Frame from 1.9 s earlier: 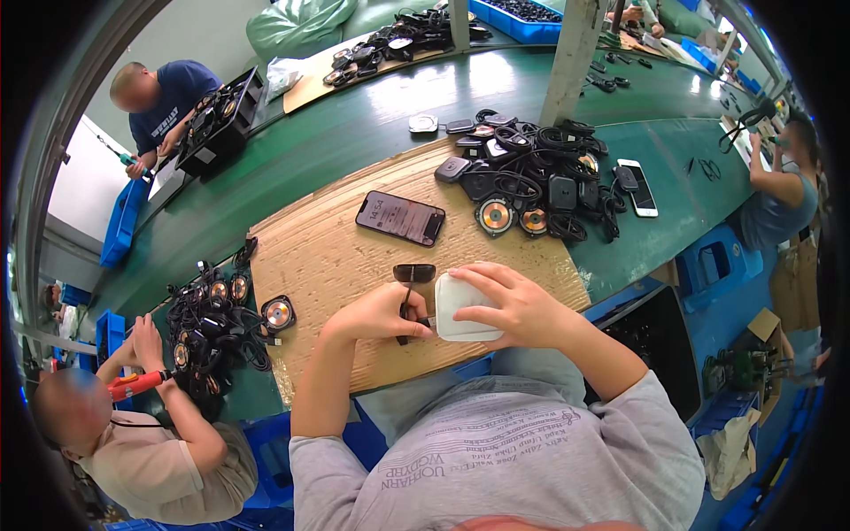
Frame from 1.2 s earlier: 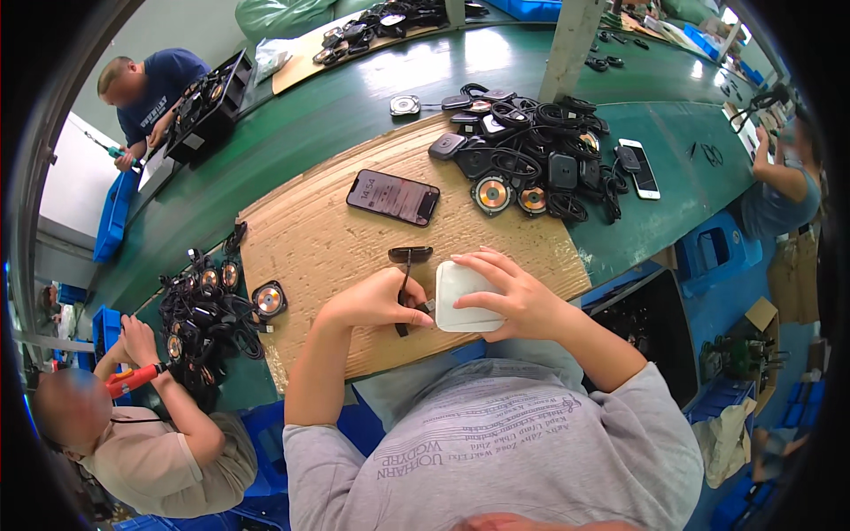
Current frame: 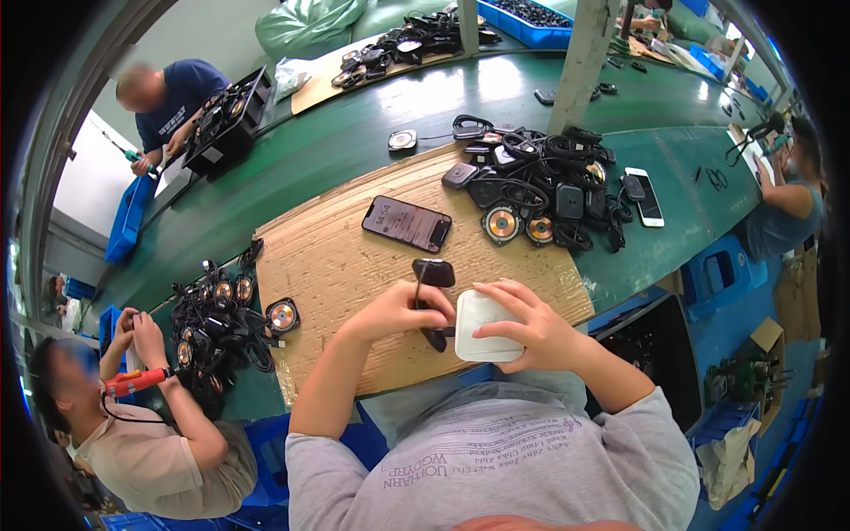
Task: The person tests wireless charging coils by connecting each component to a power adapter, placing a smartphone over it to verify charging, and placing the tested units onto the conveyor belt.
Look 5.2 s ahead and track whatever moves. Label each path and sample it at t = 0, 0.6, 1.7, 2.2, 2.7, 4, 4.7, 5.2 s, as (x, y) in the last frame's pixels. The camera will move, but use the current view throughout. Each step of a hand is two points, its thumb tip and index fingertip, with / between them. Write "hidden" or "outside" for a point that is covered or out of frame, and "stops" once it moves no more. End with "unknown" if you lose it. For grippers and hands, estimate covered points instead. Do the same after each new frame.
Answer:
white square power adapter: (487, 327) (468, 323) (450, 306) stops
black smartphone: (406, 224) (406, 224) (406, 218) (334, 206) (346, 238) (357, 236) stops
wireless charging coil with cable: (433, 272) (459, 273) (345, 233) (343, 236) hidden hidden hidden hidden
wireless charging coil with cable: (402, 139) (402, 139) (402, 139) (402, 139) (402, 139) (518, 81) (507, 77) (443, 86)
black square charger with cable: (545, 97) (545, 97) (545, 97) (545, 97) (545, 97) (545, 97) (457, 39) (428, 45)
left hand: (440, 320)/(451, 315) (368, 231)/(418, 235) (313, 227)/(336, 211) (309, 229)/(341, 206) (335, 229)/(356, 215) (353, 232)/(369, 217) (352, 242)/(362, 230) (358, 235)/(373, 222)
right hand: (501, 359)/(477, 332) (488, 351)/(467, 331) (425, 244)/(411, 213) (358, 232)/(356, 197) (355, 222)/(347, 191) (536, 110)/(538, 105) (509, 74)/(511, 72) (458, 84)/(463, 80)

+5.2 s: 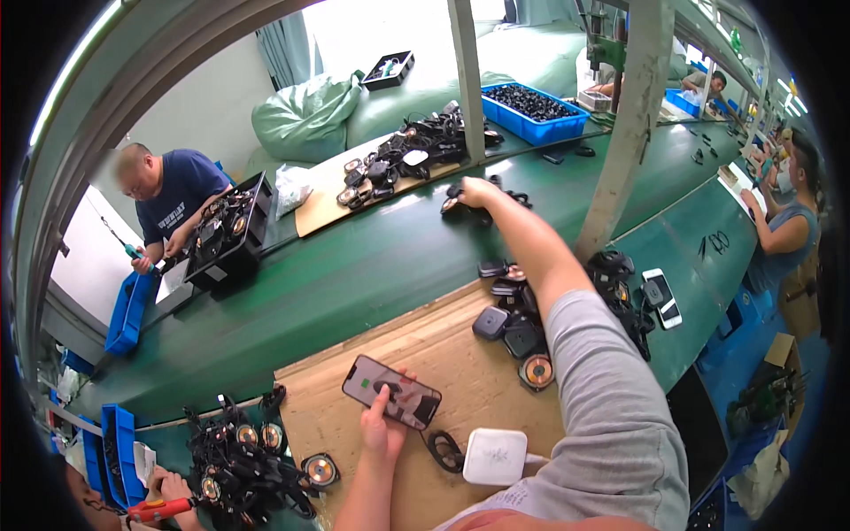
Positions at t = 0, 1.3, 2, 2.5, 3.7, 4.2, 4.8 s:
white square power adapter: (495, 457) (495, 457) (495, 457) (495, 457) (510, 454) (511, 453) (532, 444)
black smartphone: (392, 392) (387, 378) (399, 380) (400, 375) (445, 374) stops
left hand: (386, 387)/(398, 370) (382, 371)/(393, 355) (352, 380)/(390, 355) (346, 375)/(372, 360) (447, 394)/(440, 405) (472, 454)/(472, 446) (452, 454)/(453, 445)
right hand: (461, 197)/(465, 191) (512, 411)/(495, 378) (431, 414)/(414, 353) (433, 404)/(416, 347) (513, 473)/(493, 437) (510, 468)/(495, 437) (534, 463)/(522, 434)

